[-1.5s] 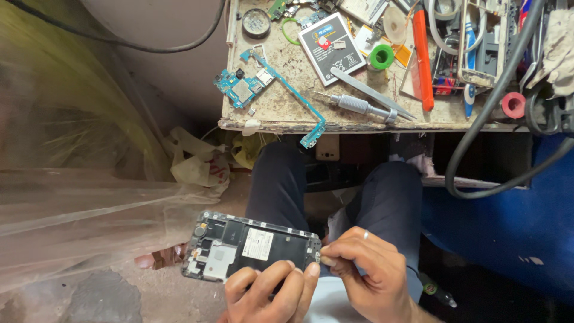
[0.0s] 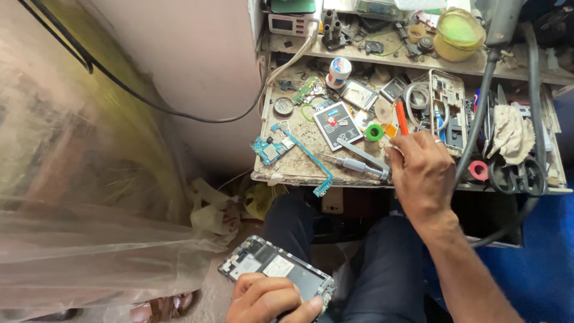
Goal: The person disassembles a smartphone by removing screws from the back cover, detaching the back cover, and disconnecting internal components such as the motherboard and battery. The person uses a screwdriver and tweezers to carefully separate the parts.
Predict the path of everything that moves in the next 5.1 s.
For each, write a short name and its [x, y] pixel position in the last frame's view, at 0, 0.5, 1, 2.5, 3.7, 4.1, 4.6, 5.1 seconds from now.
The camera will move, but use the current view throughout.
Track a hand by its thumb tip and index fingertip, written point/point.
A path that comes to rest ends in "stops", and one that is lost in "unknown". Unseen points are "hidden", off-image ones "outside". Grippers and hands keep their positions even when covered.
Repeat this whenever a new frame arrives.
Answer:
black smartphone chassis: [276, 272] [305, 270] [292, 269] [291, 247] [278, 246] [285, 244] [290, 243] [296, 249]
blue L-shaped motherboard: [279, 147] [279, 147] [279, 147] [279, 147] [316, 159] [304, 215] [291, 217] [292, 224]
left hand: [315, 311]/[323, 301] [327, 319]/[334, 318] [313, 317]/[325, 307] [254, 278]/[235, 249] [273, 264]/[263, 219] [288, 275]/[267, 211] [291, 276]/[269, 211] [271, 242]/[282, 224]
right hand: [387, 150]/[393, 142] [333, 253]/[314, 248] [323, 265]/[310, 255] [318, 252]/[311, 235] [353, 170]/[352, 175] [332, 228]/[329, 229] [318, 229]/[315, 228] [310, 233]/[312, 221]

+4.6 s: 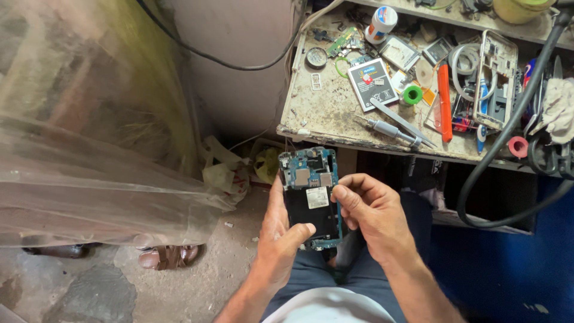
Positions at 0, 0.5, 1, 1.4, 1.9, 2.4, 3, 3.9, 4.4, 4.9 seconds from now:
black smartphone chassis: [310, 199] [314, 208] [314, 214] [314, 216] [314, 209] [314, 207] [314, 204] [315, 201] [321, 211] [330, 208]
blue L-shaped motherboard: [313, 174] [314, 182] [315, 190] [315, 189] [316, 187] [314, 184] [315, 183] [315, 177] [322, 186] [334, 180]
left hand: [310, 231]/[291, 166] [289, 197]/[301, 182] [292, 199]/[305, 198] [290, 194]/[304, 201] [297, 194]/[306, 191] [297, 195]/[304, 187] [289, 196]/[302, 191] [293, 194]/[305, 189] [303, 202]/[314, 196] [329, 251]/[336, 238]
right hand: [340, 190]/[336, 189] [330, 193]/[333, 183] [329, 196]/[324, 187] [330, 197]/[326, 183] [333, 201]/[337, 184] [335, 199]/[339, 181] [339, 195]/[337, 178] [338, 190]/[339, 175] [336, 193]/[334, 179] [348, 189]/[342, 180]

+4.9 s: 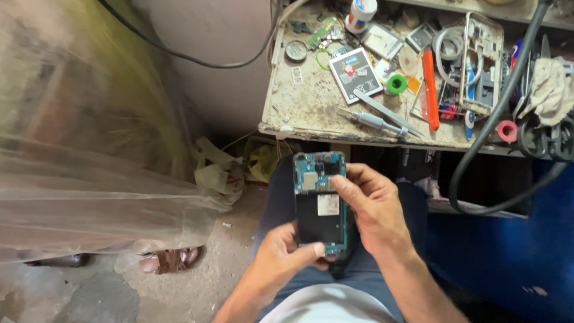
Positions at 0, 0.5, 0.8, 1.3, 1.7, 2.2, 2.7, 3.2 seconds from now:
black smartphone chassis: [320, 204] [317, 203] [317, 204] [317, 205] [313, 224] [297, 225] [281, 228] [286, 220]
blue L-shaped motherboard: [319, 176] [315, 176] [315, 177] [314, 178] [308, 197] [291, 197] [274, 205] [281, 193]
silver precision screwdriver: [372, 121] [372, 121] [372, 121] [372, 121] [372, 121] [372, 121] [379, 124] [393, 90]
left hand: [321, 247]/[328, 233] [319, 249]/[331, 252] [320, 250]/[332, 251] [322, 250]/[333, 250] [298, 214]/[304, 208] [281, 211]/[287, 209] [264, 216]/[268, 204] [273, 201]/[279, 193]
right hand: [337, 184]/[331, 174] [333, 182]/[329, 172] [334, 182]/[328, 171] [335, 183]/[328, 173] [327, 199]/[319, 190] [357, 171]/[355, 160] [388, 132]/[394, 117] [386, 99]/[390, 81]

